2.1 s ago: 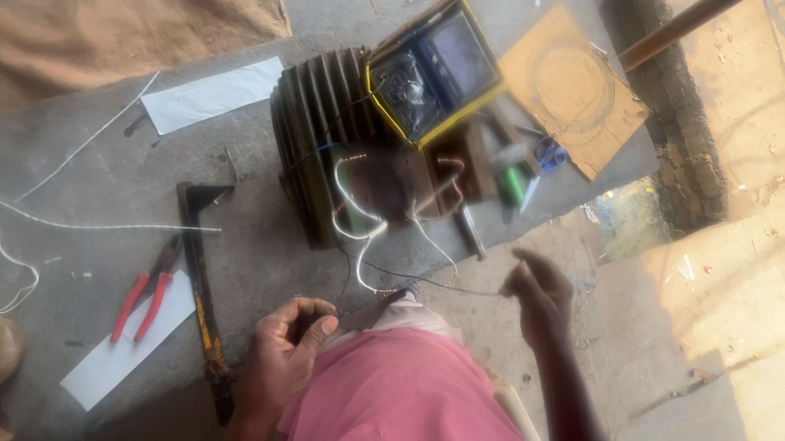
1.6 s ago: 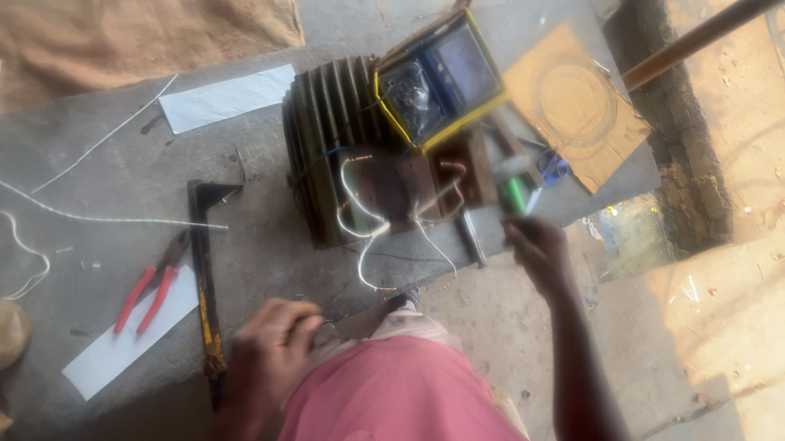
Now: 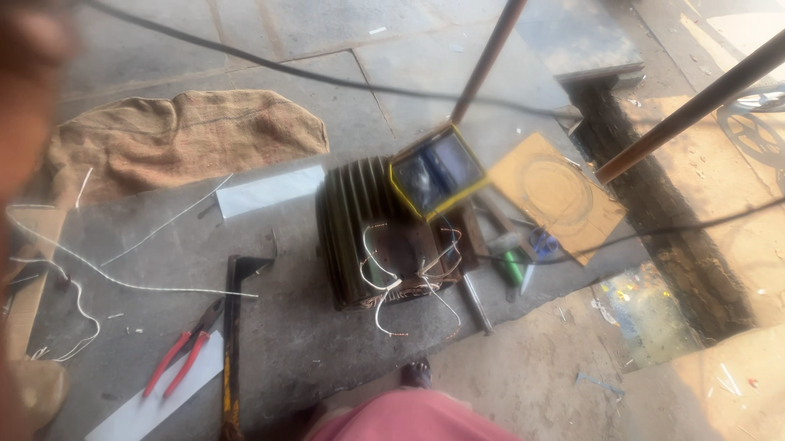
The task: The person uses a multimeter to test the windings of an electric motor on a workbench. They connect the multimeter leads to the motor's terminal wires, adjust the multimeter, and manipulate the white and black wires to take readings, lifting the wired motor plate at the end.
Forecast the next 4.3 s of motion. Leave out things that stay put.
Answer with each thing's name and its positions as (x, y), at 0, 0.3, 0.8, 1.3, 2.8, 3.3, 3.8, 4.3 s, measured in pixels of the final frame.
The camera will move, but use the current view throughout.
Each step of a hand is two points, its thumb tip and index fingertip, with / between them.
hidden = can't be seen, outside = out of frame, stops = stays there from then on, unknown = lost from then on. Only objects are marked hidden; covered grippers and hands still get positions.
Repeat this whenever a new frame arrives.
black multimeter test lead: (282, 67) (355, 231) (420, 378) (401, 360) (402, 355) (411, 351) stops
blue multimeter test lead: hidden (606, 287) (443, 280) (486, 333) (486, 284) stops
left hand: outside/(135, 21) (327, 180)/(341, 201) (388, 335)/(397, 339) (367, 335)/(375, 335) (350, 334)/(358, 334) (348, 336)/(356, 336) stops

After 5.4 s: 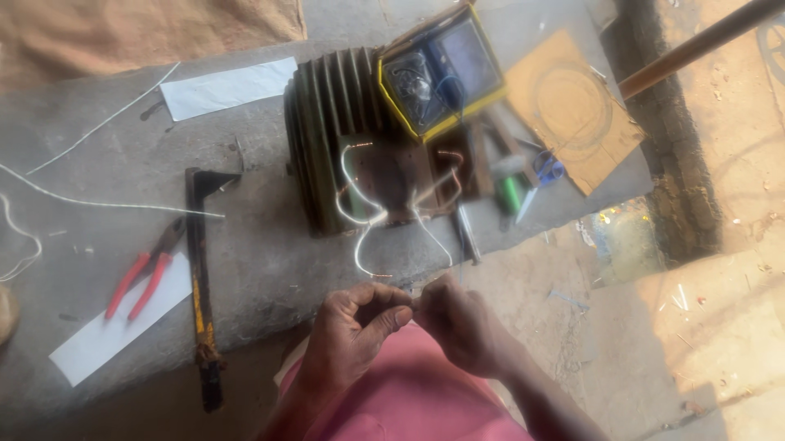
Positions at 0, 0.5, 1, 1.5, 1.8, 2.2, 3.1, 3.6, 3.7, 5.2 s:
black multimeter test lead: (411, 288) (433, 283) (420, 285) (401, 274) (415, 261) (415, 276) stops
blue multimeter test lead: (469, 220) (499, 222) (495, 208) (452, 223) (457, 286) (464, 270) (462, 256) (455, 254) (456, 255) (443, 276)
left hand: (408, 311)/(408, 300) (432, 318)/(430, 316) (434, 322)/(418, 322) (408, 301)/(399, 301) (371, 278)/(366, 281) (367, 279)/(366, 274) (367, 285)/(375, 273) (372, 282)/(366, 278) stops
right hand: (421, 314)/(426, 305) (443, 328)/(445, 316) (444, 329)/(449, 320) (427, 317)/(432, 312) (500, 252)/(496, 240) (480, 159)/(471, 157) (456, 160)/(455, 163) (467, 154)/(464, 156) (470, 158)/(466, 160) (498, 213)/(492, 210)

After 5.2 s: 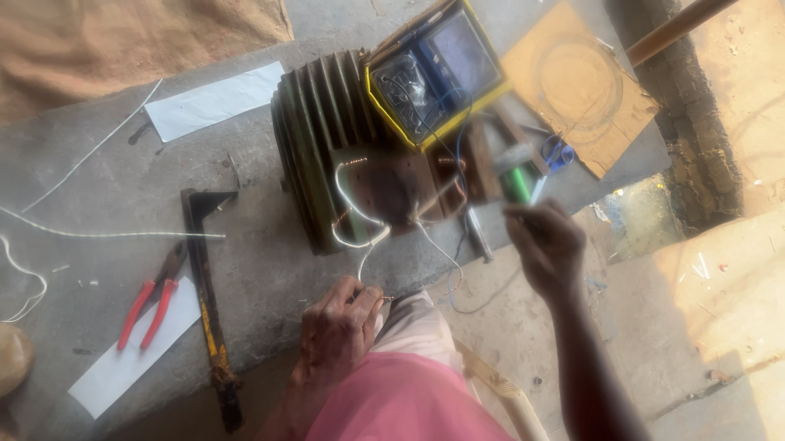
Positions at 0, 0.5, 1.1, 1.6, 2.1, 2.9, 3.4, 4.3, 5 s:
black multimeter test lead: (423, 287) (429, 283) (456, 315) (444, 268) (439, 276) (438, 274) (421, 258) (398, 238) (336, 280)
blue multimeter test lead: (456, 300) (480, 287) (535, 311) (468, 245) (473, 244) (469, 240) (502, 233) (452, 247) (454, 238)
left hand: (383, 302)/(378, 295) (383, 299)/(378, 293) (386, 300)/(380, 295) (389, 297)/(384, 291) (387, 297)/(381, 294) (387, 295)/(382, 296) (392, 290)/(388, 285) (355, 259)/(362, 241) (390, 300)/(389, 286)
right hand: (510, 219)/(503, 215) (495, 167)/(488, 172) (512, 151)/(527, 169) (491, 151)/(491, 152) (457, 165)/(455, 168) (452, 156)/(449, 159) (424, 169)/(423, 162) (457, 220)/(444, 220) (429, 165)/(424, 161)

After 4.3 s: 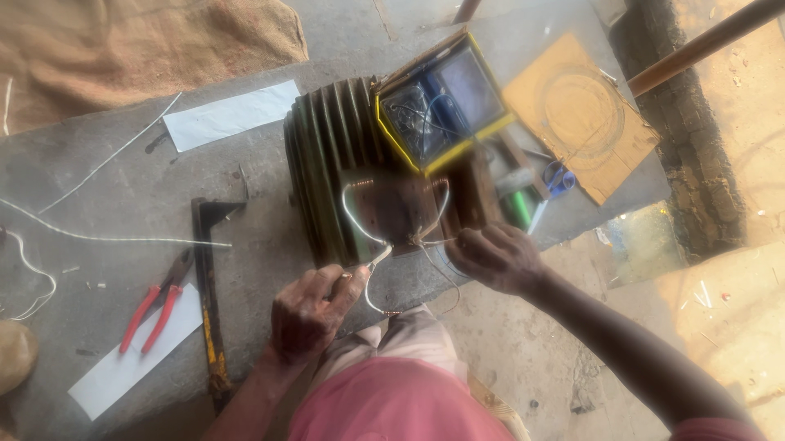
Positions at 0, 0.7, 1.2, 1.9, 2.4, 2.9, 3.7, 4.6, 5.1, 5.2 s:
black multimeter test lead: (399, 260) (337, 297) (332, 292) (335, 296) (335, 296) (325, 294) (333, 294) stops
blue multimeter test lead: (451, 269) (454, 261) (455, 260) (464, 286) (454, 274) (431, 341) (447, 264) (455, 259) stops
left hand: (357, 278)/(364, 260) (388, 319)/(388, 305) (388, 317)/(392, 309) (393, 314)/(390, 315) (396, 317)/(389, 315) (394, 319)/(387, 317) (395, 314)/(390, 312) stops
right hand: (457, 243)/(445, 243) (432, 189)/(427, 186) (435, 191)/(446, 193) (463, 254)/(455, 237) (456, 242)/(455, 247) (452, 313)/(449, 313) (459, 179)/(455, 173) (446, 176)/(443, 178) stops

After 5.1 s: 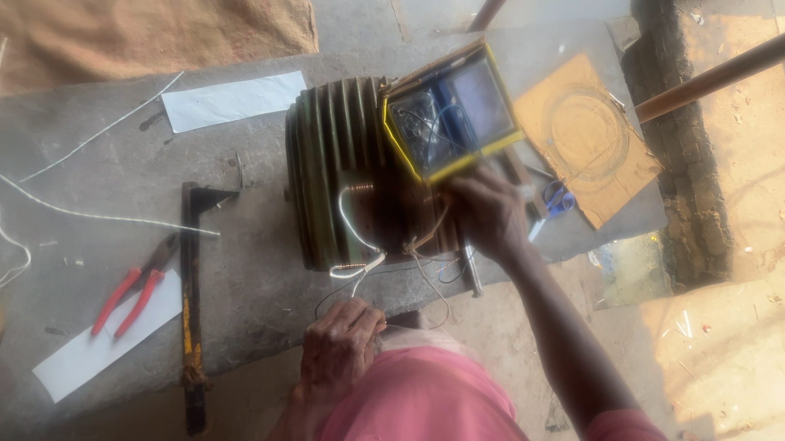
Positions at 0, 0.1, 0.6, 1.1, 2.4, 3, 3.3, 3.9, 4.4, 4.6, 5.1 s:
black multimeter test lead: (323, 299) (322, 299) (348, 310) hidden hidden hidden hidden hidden (411, 388) (397, 375) (368, 345)
blue multimeter test lead: (448, 279) (448, 279) (446, 292) (445, 295) (448, 293) (456, 303) (437, 287) (437, 280) (461, 303) (459, 299) (447, 334)
left hand: (381, 320)/(378, 320) (381, 320)/(378, 321) (340, 309)/(328, 310) (359, 192)/(351, 185) (351, 179)/(341, 186) (348, 180)/(339, 187) (346, 179)/(340, 186) (347, 180)/(339, 185) (430, 355)/(423, 322) (450, 321)/(436, 292) (421, 274)/(414, 273)
right hand: (444, 189)/(441, 188) (444, 188)/(441, 188) (463, 242)/(456, 237) (440, 264)/(439, 264) (439, 264)/(447, 261) (462, 282)/(471, 268) (439, 327)/(435, 318) (429, 325)/(437, 328) (456, 277)/(464, 253) (451, 262)/(456, 250) (449, 301)/(443, 317)

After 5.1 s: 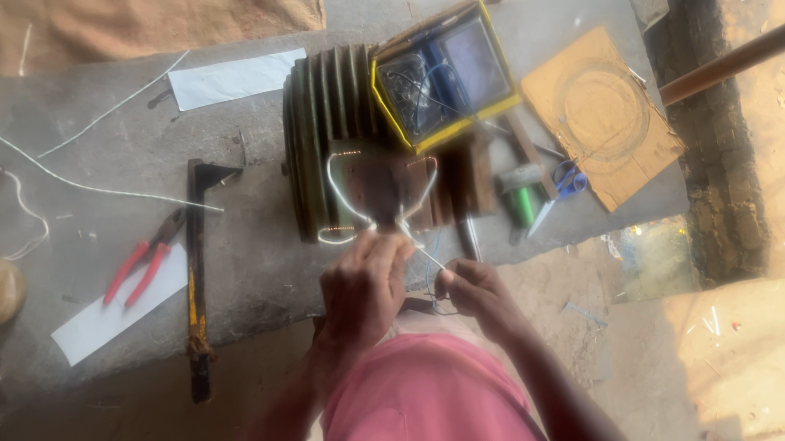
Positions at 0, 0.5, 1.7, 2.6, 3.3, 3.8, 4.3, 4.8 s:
black multimeter test lead: (357, 315) (333, 290) hidden (391, 263) (420, 285) (403, 292) (404, 286) (401, 293)
blue multimeter test lead: (442, 310) (439, 288) (480, 259) (502, 238) (453, 280) (441, 288) (453, 259) (453, 265)
white motor wire with copper tip: (425, 228) (425, 228) (429, 201) (418, 210) (419, 201) (420, 194) (422, 208) (421, 207)
white motor wire with copper tip: (432, 258) (410, 260) (405, 247) (423, 249) (422, 265) stops
left hand: (411, 245)/(406, 244) (410, 291)/(401, 287) (395, 275)/(399, 267) (426, 292)/(424, 275) (423, 202)/(418, 175) (400, 183)/(392, 187) (407, 199)/(394, 198) (394, 226)/(396, 197)
right hand: (445, 276)/(439, 292) (455, 220)/(449, 244) (466, 202)/(461, 200) (399, 163)/(420, 175) (442, 219)/(454, 178) (429, 199)/(438, 203) (436, 197)/(433, 196) (447, 169)/(442, 165)

